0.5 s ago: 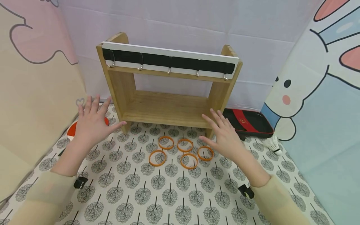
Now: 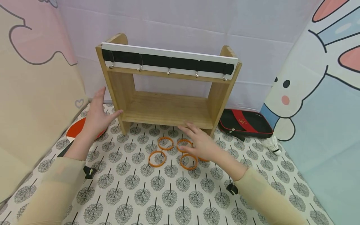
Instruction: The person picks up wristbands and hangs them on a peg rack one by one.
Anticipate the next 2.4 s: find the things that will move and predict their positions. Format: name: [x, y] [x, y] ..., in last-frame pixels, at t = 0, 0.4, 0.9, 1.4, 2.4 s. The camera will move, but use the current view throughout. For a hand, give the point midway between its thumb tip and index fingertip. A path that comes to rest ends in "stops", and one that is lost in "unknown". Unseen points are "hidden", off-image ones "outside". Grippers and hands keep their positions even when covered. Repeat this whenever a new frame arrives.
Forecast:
left hand: [112, 98] [112, 90] stops
right hand: [178, 137] [170, 149] [163, 153] [160, 155] [162, 153]

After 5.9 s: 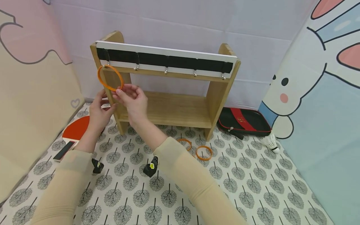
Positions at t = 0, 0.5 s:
right hand: [119, 88] [126, 95]

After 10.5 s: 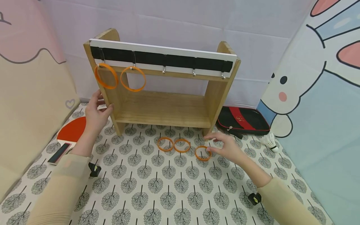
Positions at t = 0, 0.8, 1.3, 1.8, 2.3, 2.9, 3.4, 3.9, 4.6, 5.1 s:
orange wristband: [203, 153] [204, 153] [203, 153] [204, 153] [203, 153] [205, 153] [202, 147] [200, 133] [192, 117] [179, 103]
right hand: [204, 144] [206, 152] [205, 149] [206, 149] [207, 147] [207, 146] [205, 142] [207, 129] [200, 113] [192, 100]

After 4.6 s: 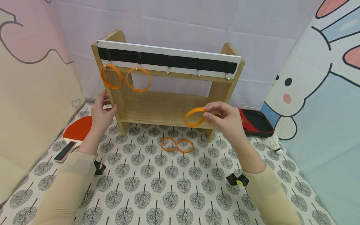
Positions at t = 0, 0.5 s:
orange wristband: [196, 117] [183, 103]
right hand: [204, 113] [196, 101]

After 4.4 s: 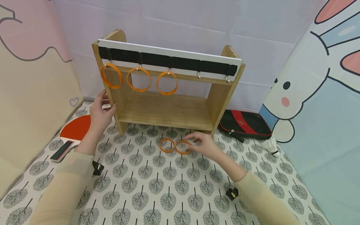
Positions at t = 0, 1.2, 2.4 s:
orange wristband: [183, 148] [183, 148] [190, 142]
right hand: [184, 143] [187, 153] [192, 143]

